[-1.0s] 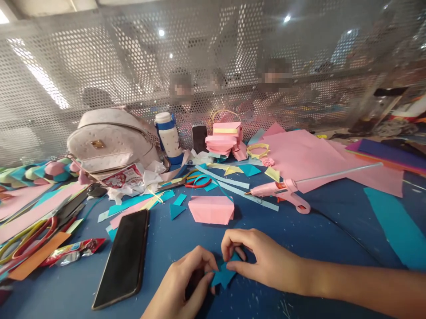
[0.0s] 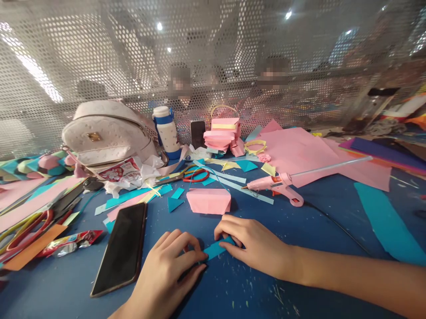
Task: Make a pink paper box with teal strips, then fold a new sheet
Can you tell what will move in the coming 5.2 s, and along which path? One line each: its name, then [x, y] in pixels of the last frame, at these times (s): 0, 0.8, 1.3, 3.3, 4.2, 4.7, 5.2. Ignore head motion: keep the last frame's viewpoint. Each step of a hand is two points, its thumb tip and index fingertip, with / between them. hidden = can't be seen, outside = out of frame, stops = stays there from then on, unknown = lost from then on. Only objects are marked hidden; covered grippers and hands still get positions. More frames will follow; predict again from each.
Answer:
left hand: [201, 260]/[209, 258] [200, 255]/[216, 250] [200, 257]/[218, 248] [199, 262]/[204, 260] unknown
right hand: [222, 243]/[218, 242] [223, 244]/[220, 242] [226, 242]/[223, 245] [226, 275]/[218, 251] unknown

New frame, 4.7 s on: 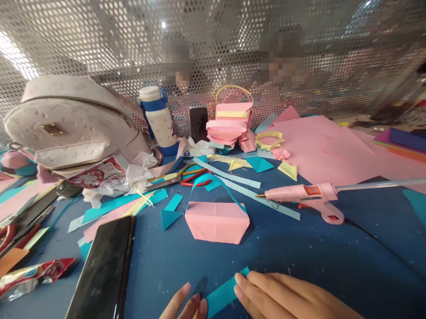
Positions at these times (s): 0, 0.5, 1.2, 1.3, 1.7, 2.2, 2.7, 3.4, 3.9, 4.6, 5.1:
folded teal paper strip: hidden [223, 300] outside outside [236, 318] [235, 302] [233, 318] outside outside outside outside

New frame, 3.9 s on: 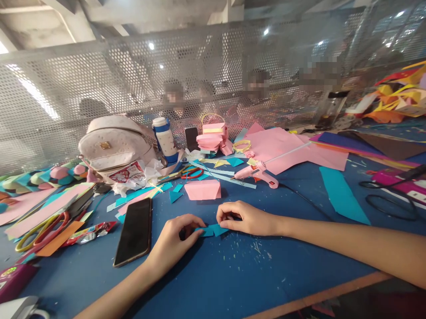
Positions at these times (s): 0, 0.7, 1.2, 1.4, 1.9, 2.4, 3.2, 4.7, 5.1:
left hand: [202, 229]/[205, 229] [197, 223]/[200, 224] [203, 230]/[206, 230] [204, 229]/[208, 229] [205, 232]/[210, 227] [205, 233]/[214, 237] [207, 236]/[216, 236] [200, 258]/[209, 241] [195, 248]/[199, 246]
right hand: [222, 226]/[222, 227] [221, 225]/[226, 227] [219, 225]/[223, 227] [218, 225]/[220, 226] [218, 226]/[217, 225] [218, 227]/[217, 225] [231, 239]/[237, 236] [226, 251]/[222, 235] [226, 251]/[223, 235]

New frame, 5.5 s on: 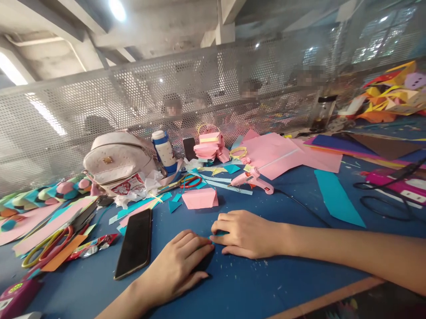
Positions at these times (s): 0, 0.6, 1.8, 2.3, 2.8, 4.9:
right hand: [223, 254]/[214, 242] [241, 260]/[224, 232] [220, 232]/[213, 230] [219, 229]/[213, 230] [207, 226]/[201, 230] [220, 245]/[216, 234]

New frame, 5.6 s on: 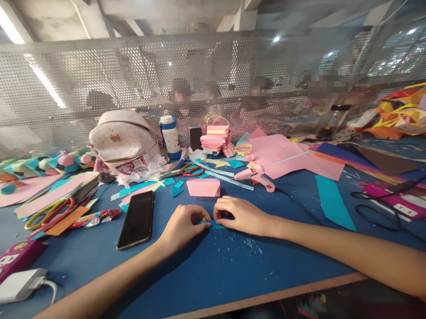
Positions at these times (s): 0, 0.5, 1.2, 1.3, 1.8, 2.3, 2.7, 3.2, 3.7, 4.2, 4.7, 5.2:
folded teal paper strip: [215, 224] [213, 219] [212, 217] [212, 217] [213, 220] [213, 215] [214, 217] [213, 213] [214, 213] [212, 219] [216, 228] [219, 230]
left hand: [209, 223]/[210, 224] [207, 219]/[209, 221] [212, 218]/[211, 218] [212, 218]/[211, 218] [212, 218]/[212, 222] [208, 213]/[206, 216] [212, 218]/[210, 214] [207, 211]/[205, 215] [208, 212]/[204, 216] [209, 215]/[208, 212] [208, 225]/[212, 225] [204, 231]/[218, 239]
right hand: [220, 221]/[219, 222] [216, 216]/[216, 217] [215, 215]/[212, 211] [215, 215]/[212, 211] [213, 219]/[215, 220] [216, 213]/[220, 216] [216, 216]/[218, 219] [217, 211]/[221, 215] [220, 208]/[224, 216] [220, 217]/[223, 221] [224, 213]/[227, 218] [219, 234]/[218, 227]

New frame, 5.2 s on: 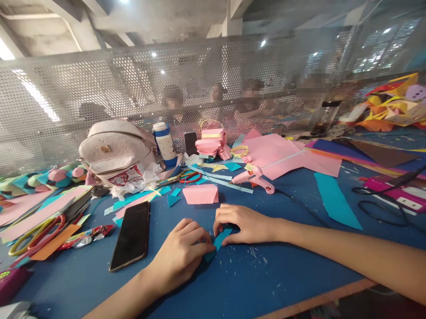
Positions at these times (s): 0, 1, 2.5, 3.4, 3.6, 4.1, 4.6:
pink hot glue gun: [253, 178] [253, 178] [244, 224] stops
left hand: [203, 243]/[218, 250] [212, 246]/[215, 250] [205, 256]/[216, 257] [202, 255]/[219, 253] stops
right hand: [219, 245]/[217, 237] [260, 205]/[262, 210] [247, 237]/[247, 238] [247, 235]/[257, 246] [247, 235]/[247, 245] [246, 235]/[253, 246] [248, 236]/[258, 247]

